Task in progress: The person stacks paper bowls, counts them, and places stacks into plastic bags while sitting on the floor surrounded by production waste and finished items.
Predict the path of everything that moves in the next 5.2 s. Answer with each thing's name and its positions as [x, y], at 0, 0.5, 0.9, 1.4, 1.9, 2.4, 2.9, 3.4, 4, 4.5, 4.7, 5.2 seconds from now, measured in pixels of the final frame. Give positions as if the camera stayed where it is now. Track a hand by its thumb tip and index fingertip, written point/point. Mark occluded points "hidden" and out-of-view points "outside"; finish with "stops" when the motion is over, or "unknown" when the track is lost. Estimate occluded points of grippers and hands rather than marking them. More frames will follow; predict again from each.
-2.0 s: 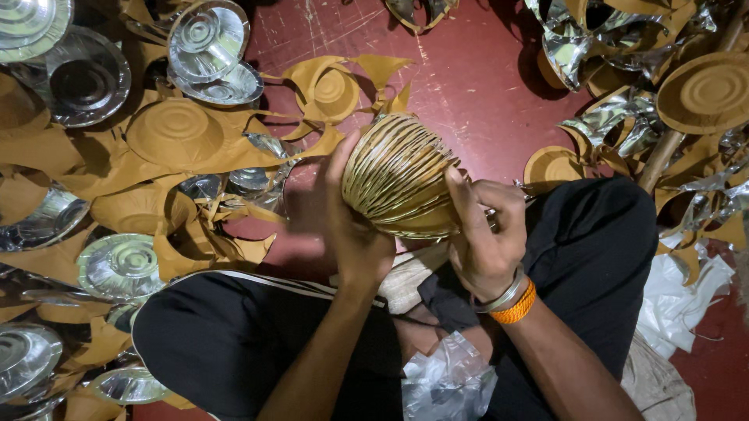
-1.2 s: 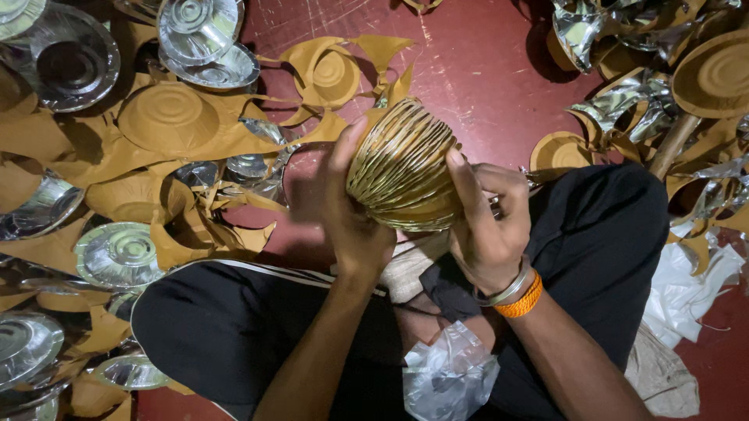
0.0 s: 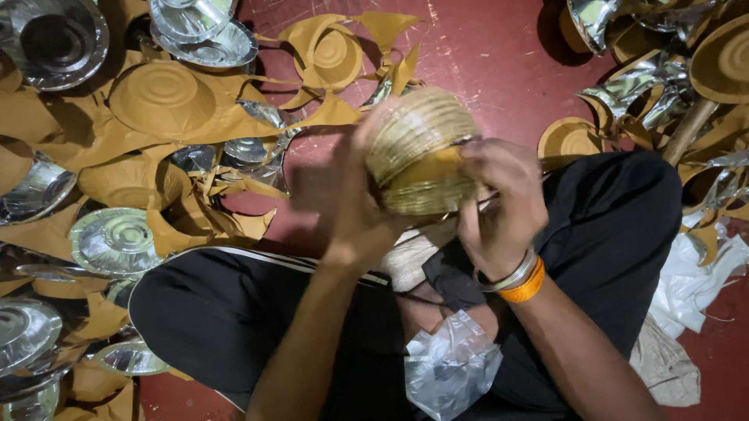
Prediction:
stack of foil-lined paper bowls: [421, 152] [488, 99] [535, 87] stops
small stack of foil-lined paper bowls: hidden [446, 187] [446, 187] [446, 187] [446, 187] [446, 187] [446, 187] [446, 187] [446, 187] [439, 185] [435, 156] [471, 191]
clear plastic bag: [452, 365] [452, 365] [452, 355] [550, 92] [457, 180] [445, 180] [430, 187] [440, 189] [439, 160] [439, 170] [438, 153] [467, 178]
left hand: [432, 183]/[375, 106] [453, 191]/[421, 124] [438, 171]/[418, 116] [393, 149]/[406, 150] [424, 171]/[431, 158] [397, 142]/[406, 144] [393, 146]/[399, 147] [408, 146]/[405, 139] [405, 151]/[407, 157] [382, 139]/[386, 153] [395, 178]/[386, 168] [439, 169]/[433, 173]
right hand: [457, 174]/[468, 157] [505, 104]/[517, 68] [443, 324]/[447, 293] [493, 130]/[510, 124] [448, 161]/[454, 137] [452, 172]/[471, 168] [435, 171]/[427, 167] [441, 157]/[435, 156] [440, 170]/[462, 102] [480, 158]/[476, 139] [476, 179]/[476, 165] [456, 160]/[453, 147]

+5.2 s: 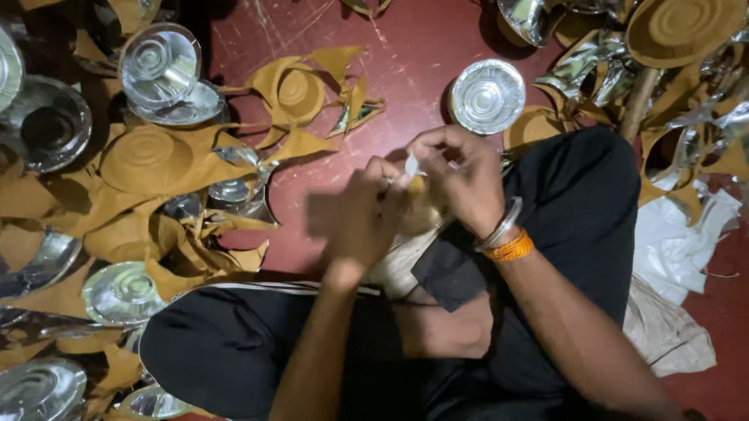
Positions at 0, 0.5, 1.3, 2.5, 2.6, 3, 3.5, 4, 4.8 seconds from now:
stack of foil-lined paper bowls: [487, 97] [487, 97] [487, 97] [487, 97] [487, 97] [500, 87] [432, 171] [382, 163] [377, 164]
small stack of foil-lined paper bowls: [418, 205] [412, 212] [401, 216] hidden hidden hidden hidden hidden hidden
left hand: [400, 187]/[397, 191] [398, 170]/[392, 171] [401, 173]/[391, 172] [447, 196]/[437, 198] [450, 185]/[439, 188] [397, 166]/[390, 169] [429, 176]/[402, 136] [367, 176]/[333, 128] [370, 177]/[319, 131]
right hand: [416, 175]/[411, 165] [426, 198]/[404, 176] [410, 172]/[400, 155] outside outside [520, 89]/[532, 31] [464, 145]/[473, 119] [437, 177]/[433, 162] [437, 185]/[422, 160]

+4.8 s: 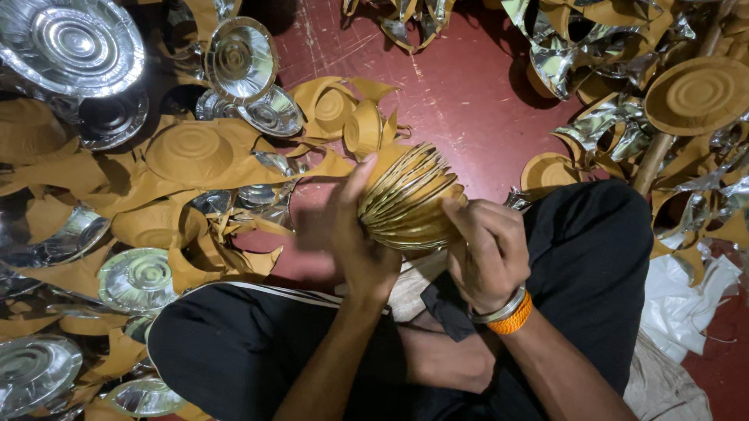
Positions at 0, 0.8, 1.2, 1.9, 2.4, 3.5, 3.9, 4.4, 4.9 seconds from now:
stack of foil-lined paper bowls: [410, 198] [411, 200] [413, 201] [419, 187] [516, 95] stops
bundle of white plastic bags: [682, 302] [682, 302] [682, 302] [682, 302] [682, 302] [677, 291] [695, 293] [690, 291] [490, 286]
left hand: [403, 209]/[364, 163] [400, 209]/[374, 166] [399, 205]/[380, 164] [410, 197]/[390, 175] [449, 217]/[430, 180] [462, 227]/[463, 211] [463, 225]/[462, 209] [467, 231]/[471, 216] [487, 243]/[497, 237]
right hand: [462, 223]/[457, 200] [463, 223]/[455, 193] [458, 226]/[457, 189] [463, 180]/[465, 151] [656, 275]/[668, 260] [657, 319]/[688, 320] [737, 283]/outside [724, 317]/[720, 320] [540, 254]/[548, 240]

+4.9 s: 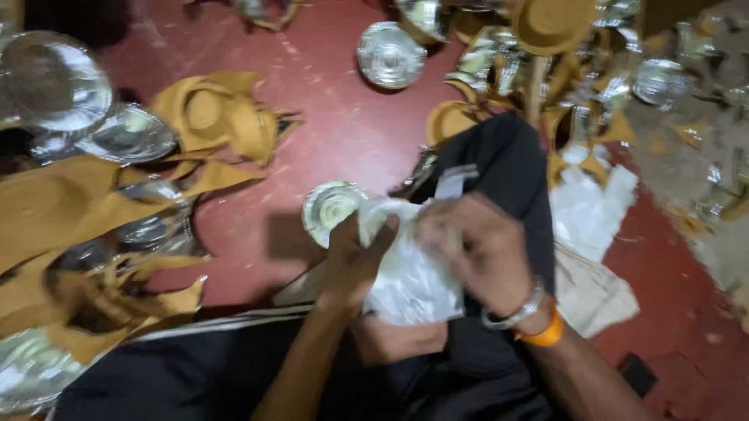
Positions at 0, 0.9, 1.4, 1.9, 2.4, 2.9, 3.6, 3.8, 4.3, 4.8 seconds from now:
small stack of foil-lined paper bowls: [336, 213] [336, 213] [336, 213] [336, 213] [336, 213] [350, 219] [372, 229] [360, 239] [333, 179] [352, 239]
clear plastic bag: hidden [360, 238] [354, 219] [337, 229] [334, 216] [357, 213] [368, 218] [365, 226] [326, 189] [351, 227]
bundle of white plastic bags: [407, 267] [486, 226] [610, 234] stops
left hand: [398, 224]/[407, 214] [348, 243]/[334, 236] [310, 205]/[303, 212] [275, 189]/[283, 196] [311, 202]/[321, 205] [316, 217]/[310, 220] [364, 208]/[359, 206] [354, 213]/[343, 209] [282, 187]/[283, 197] [335, 204]/[332, 211]
right hand: [447, 222]/[450, 206] [523, 211]/[524, 216] [498, 222]/[527, 184] [346, 214]/[356, 226] [366, 208]/[339, 162] [403, 185]/[400, 175] [376, 181]/[366, 180] [366, 247]/[350, 234] [369, 251]/[352, 242] [347, 230]/[341, 211]

